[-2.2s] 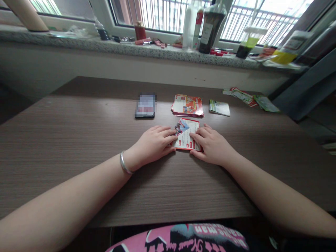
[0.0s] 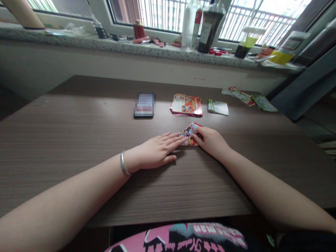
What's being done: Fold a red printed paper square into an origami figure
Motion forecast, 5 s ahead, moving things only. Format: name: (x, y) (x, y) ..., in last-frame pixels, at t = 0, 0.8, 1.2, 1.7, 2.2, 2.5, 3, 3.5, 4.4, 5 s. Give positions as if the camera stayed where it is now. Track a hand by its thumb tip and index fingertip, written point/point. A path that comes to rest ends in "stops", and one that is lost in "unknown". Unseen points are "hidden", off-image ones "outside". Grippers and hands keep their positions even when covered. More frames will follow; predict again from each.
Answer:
left hand: (176, 158)/(185, 141) (176, 158)/(185, 142) (176, 158)/(187, 143) (177, 157)/(187, 144) (176, 154)/(185, 145) (178, 154)/(185, 146) (178, 153)/(184, 146) (177, 154)/(182, 146) (175, 152)/(179, 148) (169, 147)/(169, 149)
right hand: (193, 136)/(195, 138) (198, 136)/(202, 139) (197, 136)/(202, 137) (189, 142)/(193, 143) stops

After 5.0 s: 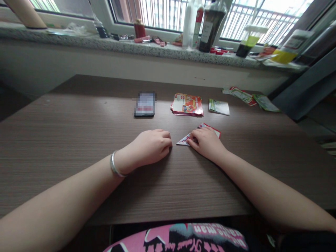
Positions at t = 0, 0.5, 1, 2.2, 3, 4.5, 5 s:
red printed paper square: (188, 138) (185, 136) (187, 127) stops
left hand: (169, 147)/(169, 149) (175, 154)/(182, 145) (174, 152)/(181, 142) (170, 150)/(176, 149) (171, 150)/(175, 149) (172, 149)/(174, 147) (177, 151)/(180, 143)
right hand: (188, 140)/(192, 142) (188, 141)/(185, 141) (188, 144)/(181, 141) (191, 147)/(182, 144) (201, 139)/(197, 139) (203, 136)/(199, 135) (202, 136)/(201, 138)

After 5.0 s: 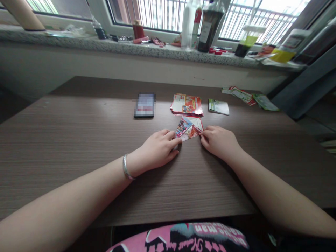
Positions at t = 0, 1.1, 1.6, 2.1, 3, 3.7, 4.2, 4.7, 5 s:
red printed paper square: (188, 129) (190, 130) (198, 131) (198, 130) (190, 131) (188, 133) (186, 134) (187, 139) (187, 139)
left hand: (178, 151)/(181, 143) (169, 153)/(171, 151) (174, 151)/(181, 146) (174, 151)/(181, 146) (173, 152)/(174, 150) (176, 151)/(174, 151) (179, 152)/(183, 135) (181, 157)/(186, 139) (180, 156)/(185, 140)
right hand: (202, 136)/(201, 138) (207, 134)/(209, 138) (190, 149)/(183, 147) (190, 147)/(182, 145) (205, 140)/(196, 141) (207, 135)/(202, 137) (195, 137)/(192, 130) (193, 138)/(189, 126) (196, 135)/(191, 123)

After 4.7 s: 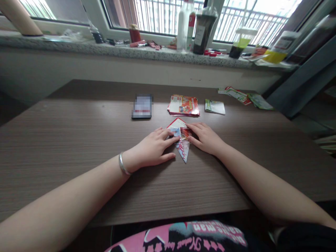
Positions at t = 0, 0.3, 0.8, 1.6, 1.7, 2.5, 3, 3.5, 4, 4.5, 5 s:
red printed paper square: (181, 138) (181, 138) (181, 139) (179, 138) (179, 137) (180, 136) (179, 138) (178, 134) (174, 135) (170, 138) (172, 138)
left hand: (176, 155)/(181, 138) (175, 155)/(180, 139) (174, 154)/(178, 141) (171, 140)/(171, 125) (171, 139)/(172, 125) (171, 139)/(168, 146) (170, 147)/(175, 137) (172, 148)/(175, 138) (173, 147)/(173, 144) (171, 152)/(176, 139) (172, 156)/(176, 137)
right hand: (187, 137)/(184, 126) (190, 134)/(185, 123) (192, 136)/(193, 138) (184, 147)/(183, 131) (184, 148)/(185, 129) (189, 140)/(185, 135) (187, 151)/(184, 132) (192, 136)/(189, 137) (183, 155)/(179, 145) (186, 147)/(179, 145) (185, 144)/(184, 145)

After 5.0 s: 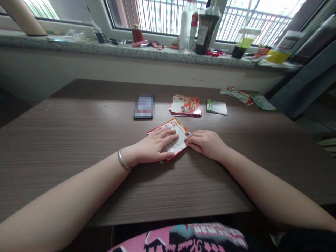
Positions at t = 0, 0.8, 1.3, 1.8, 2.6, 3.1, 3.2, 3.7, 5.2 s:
red printed paper square: (175, 138) (176, 133) (176, 134) (175, 134) (174, 134) (174, 134) (175, 133) (174, 130) (174, 129)
left hand: (175, 156)/(178, 137) (175, 145)/(176, 148) (172, 138)/(170, 142) (170, 138)/(165, 142) (168, 138)/(166, 136) (166, 136)/(165, 137) (167, 136)/(167, 137) (171, 143)/(175, 142) (171, 143)/(174, 138)
right hand: (188, 144)/(187, 146) (190, 143)/(189, 146) (189, 145)/(188, 147) (188, 145)/(180, 142) (187, 145)/(178, 139) (186, 145)/(179, 142) (187, 143)/(180, 141) (189, 140)/(182, 139) (189, 140)/(185, 139)

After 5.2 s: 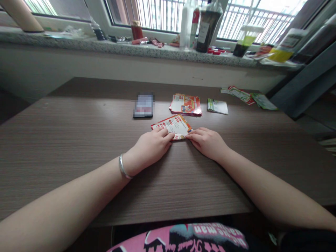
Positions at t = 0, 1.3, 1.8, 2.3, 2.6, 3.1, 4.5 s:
left hand: (171, 142)/(174, 137) (175, 146)/(179, 136) (177, 149)/(180, 137) (178, 151)/(182, 139) (180, 153)/(182, 139) stops
right hand: (190, 140)/(186, 139) (192, 142)/(186, 140) (191, 142)/(186, 141) (191, 143)/(185, 141) (191, 144)/(184, 142) (198, 141)/(193, 142) (190, 144)/(185, 143)

